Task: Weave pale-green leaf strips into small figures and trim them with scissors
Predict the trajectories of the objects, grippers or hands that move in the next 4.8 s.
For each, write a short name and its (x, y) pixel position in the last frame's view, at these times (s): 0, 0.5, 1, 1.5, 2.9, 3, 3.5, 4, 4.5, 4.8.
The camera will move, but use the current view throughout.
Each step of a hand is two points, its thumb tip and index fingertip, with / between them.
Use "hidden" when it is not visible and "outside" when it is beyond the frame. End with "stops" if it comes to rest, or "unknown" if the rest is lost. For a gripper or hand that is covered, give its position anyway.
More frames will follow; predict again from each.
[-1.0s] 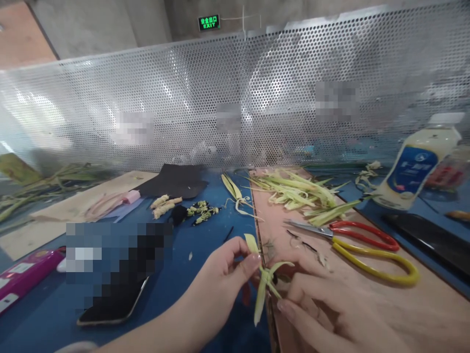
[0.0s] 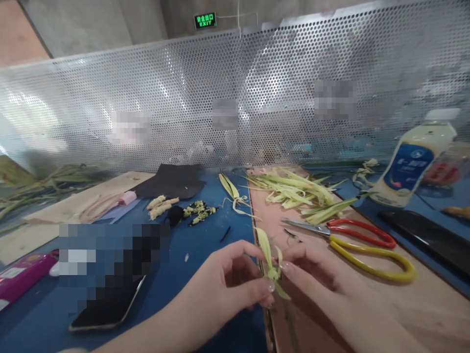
woven leaf figure: (272, 274) (276, 277) (275, 281) (275, 283) (264, 280) (262, 274) (226, 224) (198, 211) (226, 244) (233, 244)
left hand: (279, 283)/(270, 269) (284, 289)/(273, 276) (286, 297)/(277, 278) (291, 308)/(276, 281) (263, 260)/(259, 283) (261, 256)/(259, 277) (222, 215)/(225, 225) (193, 206)/(196, 213) (236, 252)/(227, 248) (238, 247)/(242, 241)
right hand: (286, 262)/(284, 273) (280, 265)/(279, 273) (284, 266)/(286, 282) (289, 264)/(290, 281) (273, 301)/(268, 316) (271, 296)/(265, 302) (314, 220)/(309, 219) (311, 220)/(306, 217) (296, 245)/(282, 244) (267, 230)/(264, 227)

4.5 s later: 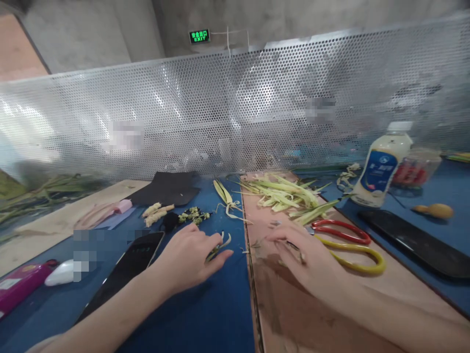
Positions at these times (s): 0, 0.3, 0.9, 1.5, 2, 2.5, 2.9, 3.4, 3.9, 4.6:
thin curled leaf sliver: (231, 208) (231, 208) (222, 208) (214, 207) (215, 211) (216, 215) (214, 206) (202, 195) (208, 201) (215, 208)
long pale-green leaf strip with curled tip: hidden hidden hidden hidden (259, 172) (212, 205) (262, 178) hidden hidden (278, 199)
left hand: (227, 253)/(219, 250) (228, 248)/(233, 243) (207, 211)/(222, 216) (213, 218)/(215, 219) (208, 213)/(213, 208) (214, 219)/(214, 223) (203, 212)/(207, 212) (200, 194)/(203, 193) (229, 200)/(225, 209) (287, 215)/(288, 219)
right hand: (280, 243)/(268, 243) (257, 232)/(254, 230) (238, 192)/(241, 196) (273, 204)/(277, 206) (274, 188)/(272, 191) (243, 231)/(244, 232) (285, 193)/(279, 192) (305, 175)/(300, 176) (302, 203)/(296, 200) (289, 234)/(286, 224)

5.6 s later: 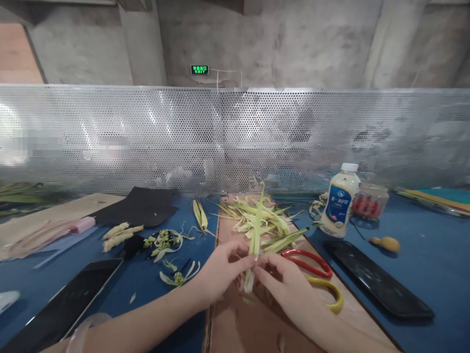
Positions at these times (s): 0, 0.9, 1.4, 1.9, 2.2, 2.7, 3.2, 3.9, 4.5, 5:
long pale-green leaf strip with curled tip: (256, 238) (291, 209) hidden hidden hidden hidden hidden hidden hidden hidden
darker green folded leaf strip: (286, 240) (286, 240) (286, 240) (286, 240) (269, 245) (262, 197) (282, 232) stops
bunch of pale-green leaf strips: (258, 217) (258, 217) (258, 217) (258, 217) (258, 217) (258, 217) (258, 217) (245, 214) (250, 201) (256, 218)
left hand: (258, 258)/(257, 262) (248, 256)/(249, 242) (245, 257)/(250, 248) (239, 248)/(242, 242) (239, 250)/(243, 244) (237, 250)/(243, 245) (241, 255)/(247, 250) (243, 259)/(250, 256) (244, 263)/(252, 260) (246, 261)/(252, 260)
right hand: (254, 266)/(254, 276) (296, 228)/(293, 224) (260, 218)/(263, 217) unknown

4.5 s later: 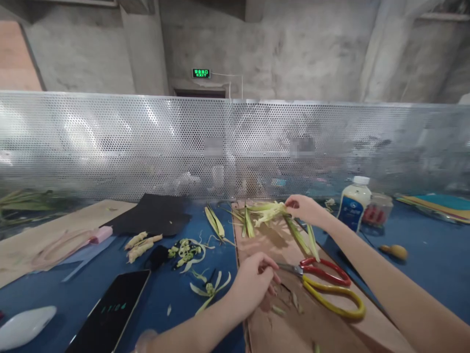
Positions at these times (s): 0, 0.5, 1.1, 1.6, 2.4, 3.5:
bunch of pale-green leaf strips: (267, 211) (278, 229) stops
pale-green leaf strip: hidden hidden hidden (275, 211) (288, 218) (282, 217)
left hand: (270, 272)/(278, 269) (271, 271)/(277, 269) (272, 270)/(277, 270) (272, 271)/(277, 270) (271, 272)/(277, 271) (266, 240)/(265, 228)
right hand: (283, 207)/(285, 207) (293, 219)/(291, 219) (289, 223)/(290, 221) (289, 212)/(289, 213) (294, 205)/(292, 207) (297, 209)/(283, 195)

